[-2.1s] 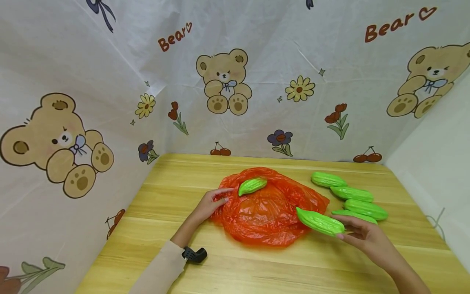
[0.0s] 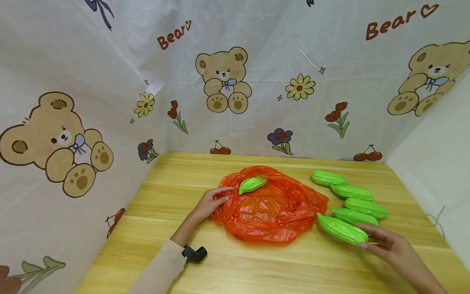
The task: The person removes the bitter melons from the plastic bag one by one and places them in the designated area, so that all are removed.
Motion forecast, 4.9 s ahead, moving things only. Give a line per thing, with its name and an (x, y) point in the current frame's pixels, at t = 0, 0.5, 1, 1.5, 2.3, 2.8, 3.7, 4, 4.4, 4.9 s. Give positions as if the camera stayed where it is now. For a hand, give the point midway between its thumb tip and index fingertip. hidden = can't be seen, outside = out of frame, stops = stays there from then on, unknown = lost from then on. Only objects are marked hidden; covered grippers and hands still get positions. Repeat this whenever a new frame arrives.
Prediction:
green bitter melon: (343, 229) (348, 234) (346, 234) (343, 234) (344, 233) (345, 237) (337, 238) stops
right hand: (364, 234) (368, 237) (368, 239) (366, 239) (365, 239) (368, 241) (376, 233) (367, 224) (336, 214) (296, 199)

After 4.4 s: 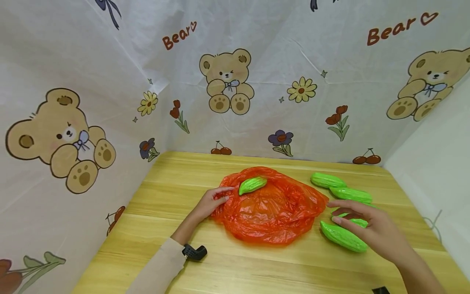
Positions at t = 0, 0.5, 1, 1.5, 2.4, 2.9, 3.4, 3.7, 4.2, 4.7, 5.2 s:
green bitter melon: (253, 185) (253, 185) (253, 185) (253, 185) (252, 185) (253, 187) (253, 189) (255, 187) (259, 186) (267, 187) (282, 195)
right hand: (336, 215) (297, 199) (273, 187) (268, 179) (263, 181) (262, 185) (263, 188) (265, 186) (269, 184) (277, 186) (293, 193)

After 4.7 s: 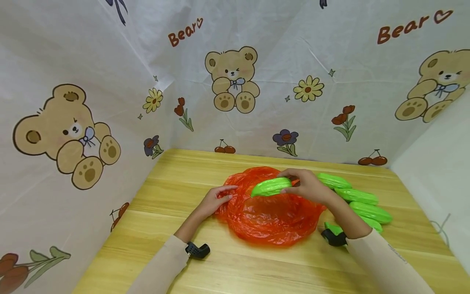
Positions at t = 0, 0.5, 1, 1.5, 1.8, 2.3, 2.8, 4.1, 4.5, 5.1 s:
green bitter melon: (272, 187) (287, 195) (309, 204) (332, 214) (345, 220) (371, 229) (390, 240) (407, 256) (405, 256) (402, 256)
right hand: (282, 186) (299, 194) (322, 203) (347, 215) (361, 222) (388, 231) (409, 242) (420, 258) unknown

